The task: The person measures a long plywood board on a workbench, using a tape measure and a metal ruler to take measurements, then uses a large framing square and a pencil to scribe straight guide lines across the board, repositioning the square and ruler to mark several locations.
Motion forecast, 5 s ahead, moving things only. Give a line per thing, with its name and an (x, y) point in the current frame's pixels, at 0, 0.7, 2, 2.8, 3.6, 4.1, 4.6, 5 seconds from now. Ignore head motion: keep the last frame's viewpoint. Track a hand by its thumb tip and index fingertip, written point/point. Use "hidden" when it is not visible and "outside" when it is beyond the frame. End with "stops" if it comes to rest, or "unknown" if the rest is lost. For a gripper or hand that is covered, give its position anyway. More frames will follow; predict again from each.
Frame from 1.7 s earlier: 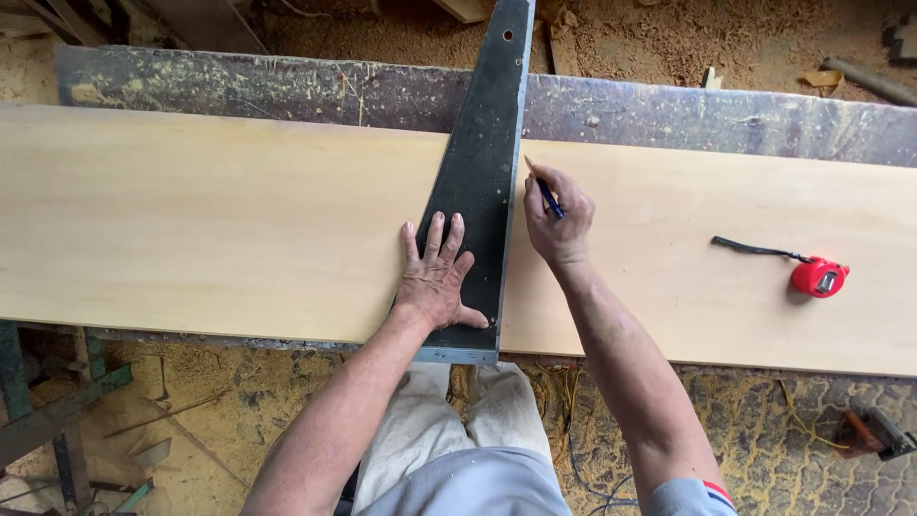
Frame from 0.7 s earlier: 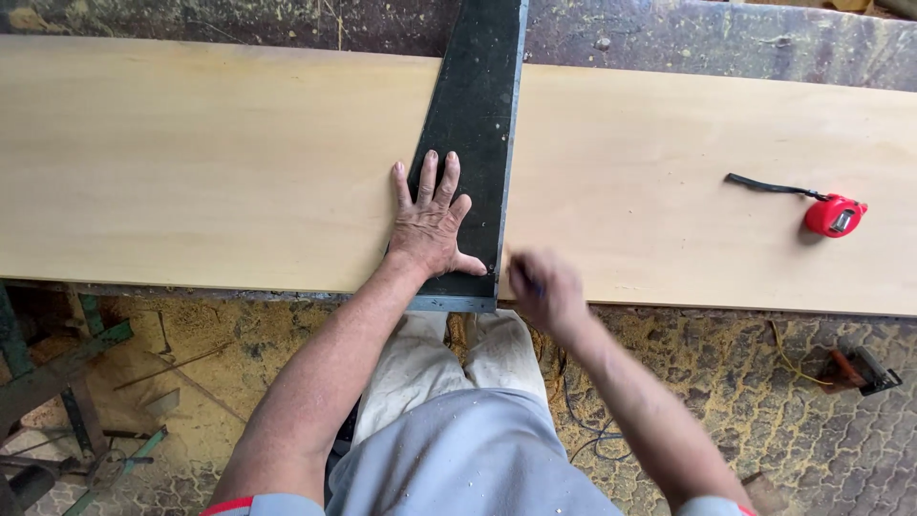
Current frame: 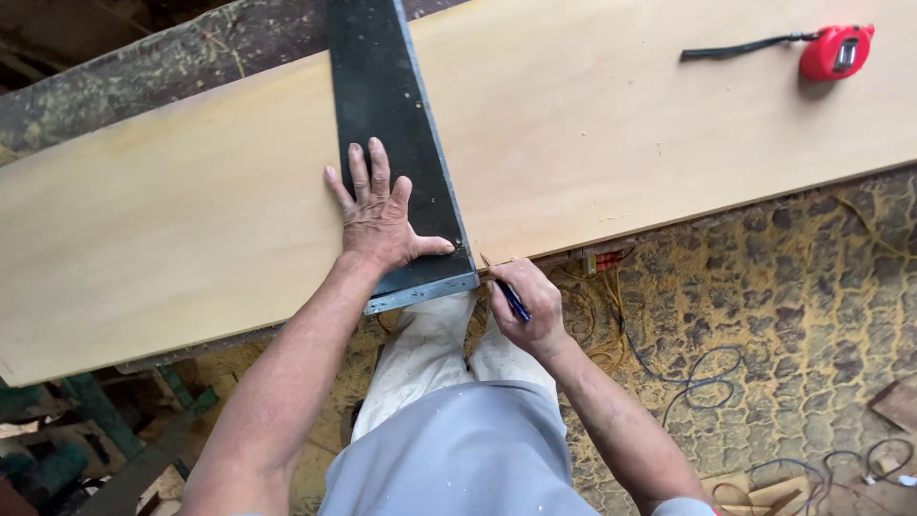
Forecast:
large black framing square: (390, 122) (383, 115) (394, 125) (402, 137) (407, 139) (404, 127) (404, 115) (404, 109)
blue pencil: (506, 290) (494, 267) (554, 301) (501, 310) (508, 303) (548, 315) (522, 173) (462, 55)
left hand: (448, 254)/(403, 182) (445, 254)/(396, 184) (414, 330)/(383, 294) (412, 313)/(399, 298) (417, 308)/(405, 295) (429, 310)/(404, 293) (443, 261)/(404, 217) (434, 270)/(412, 191)
right hand: (492, 283)/(493, 268) (480, 258)/(482, 245) (533, 294)/(532, 280) (481, 319)/(478, 295) (488, 308)/(487, 287) (526, 319)/(529, 297) (509, 170)/(512, 151) (448, 51)/(449, 37)

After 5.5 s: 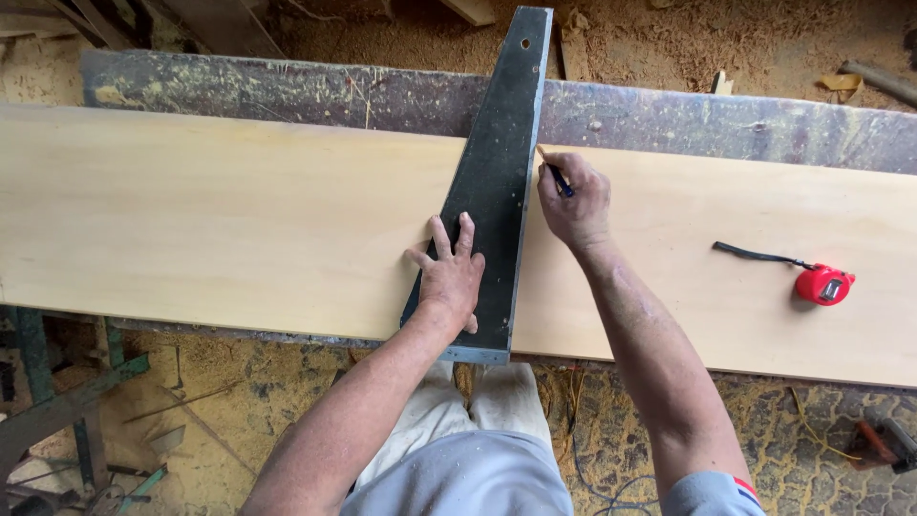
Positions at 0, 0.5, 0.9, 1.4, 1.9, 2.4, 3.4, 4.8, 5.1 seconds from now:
large black framing square: (494, 193) (493, 191) (495, 198) (491, 203) (489, 212) (391, 193) (277, 186) (283, 195) (283, 195)
blue pencil: (555, 172) (531, 349) (532, 377) (533, 411) (550, 459) (582, 477) (736, 452) (591, 436) (561, 423)
red tape measure: (822, 285) (822, 285) (822, 285) (822, 285) (822, 285) (822, 285) (822, 285) (529, 451) (515, 456)
left hand: (466, 335)/(468, 260) (468, 328)/(468, 254) (471, 328)/(469, 250) (476, 331)/(479, 253) (454, 361)/(446, 327) (322, 298)/(318, 313) (257, 320)/(297, 316) (541, 430)/(538, 431) (537, 453)/(520, 444)
right hand: (546, 165)/(549, 157) (525, 350)/(527, 342) (523, 372)/(525, 362) (521, 403)/(529, 402) (538, 452)/(540, 443) (564, 468)/(560, 463) (714, 432)/(729, 421) (558, 454)/(562, 428) (526, 446)/(532, 437)

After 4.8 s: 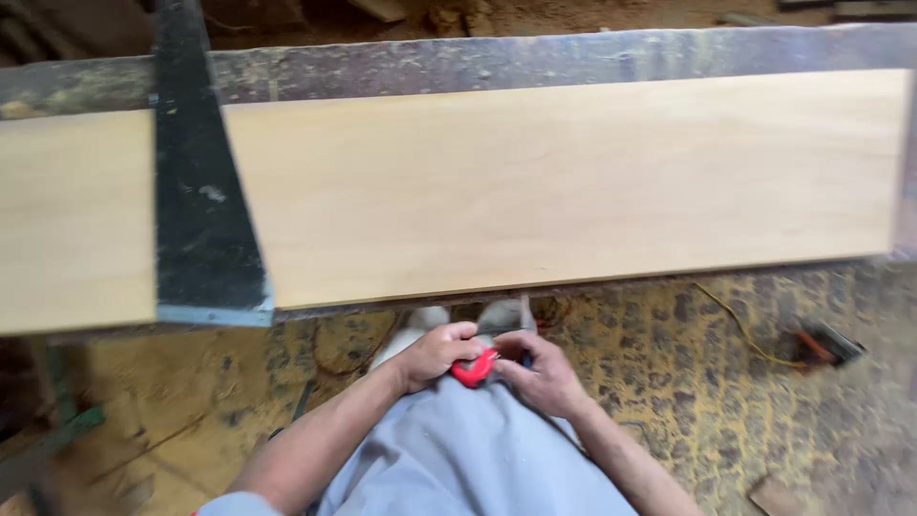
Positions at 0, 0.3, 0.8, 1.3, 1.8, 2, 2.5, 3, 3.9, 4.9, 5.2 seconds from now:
blue pencil: (526, 341) (501, 341) (643, 282) (690, 258) (624, 288) (610, 306) (571, 329) (828, 251) (737, 250) (684, 261) (675, 263)
red tape measure: (474, 368) (459, 371) (497, 345) (559, 328) (579, 336) (562, 342) (513, 365) (375, 365) (384, 318) (309, 315) (315, 325)
left hand: (482, 348)/(481, 351) (480, 367)/(466, 366) (515, 333)/(493, 334) (564, 318)/(550, 326) (622, 321)/(596, 296) (610, 323)/(583, 316) (530, 366)/(516, 363) (368, 349)/(345, 358) (390, 296)/(366, 317) (334, 288)/(308, 304) (337, 287)/(309, 310)
right hand: (498, 363)/(501, 342) (473, 367)/(478, 360) (606, 302)/(609, 290) (659, 278)/(665, 263) (603, 325)/(598, 305) (582, 338)/(585, 325) (554, 362)/(557, 354) (783, 248)/(789, 240) (688, 258)/(697, 256) (643, 268)/(649, 261) (637, 271)/(644, 263)

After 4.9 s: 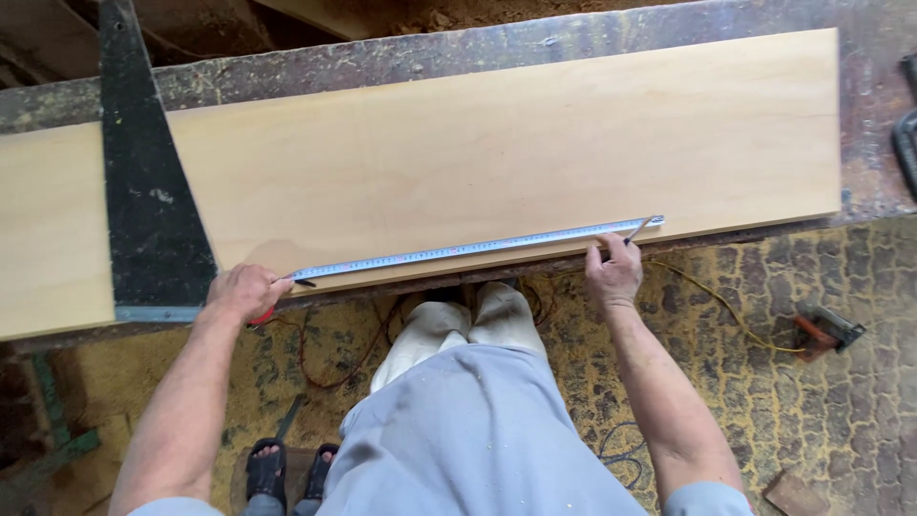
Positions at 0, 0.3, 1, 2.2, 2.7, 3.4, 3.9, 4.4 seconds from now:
blue pencil: (630, 236) (622, 238) (621, 240) (621, 238) (622, 232) (626, 224) (719, 178) (672, 190)
red tape measure: (261, 311) (260, 316) (270, 321) (271, 318) (267, 317) (277, 312) (304, 287) (305, 303)
left hand: (291, 288)/(267, 306) (293, 286)/(266, 310) (298, 293)/(275, 315) (301, 290)/(283, 312) (304, 289)/(283, 309) (310, 285)/(288, 303) (328, 261)/(309, 288) (331, 271)/(309, 298)
right hand: (592, 247)/(598, 240) (586, 251)/(593, 242) (583, 255)/(591, 241) (585, 251)/(592, 242) (586, 248)/(592, 239) (591, 245)/(599, 237) (675, 188)/(691, 171) (641, 207)/(638, 209)

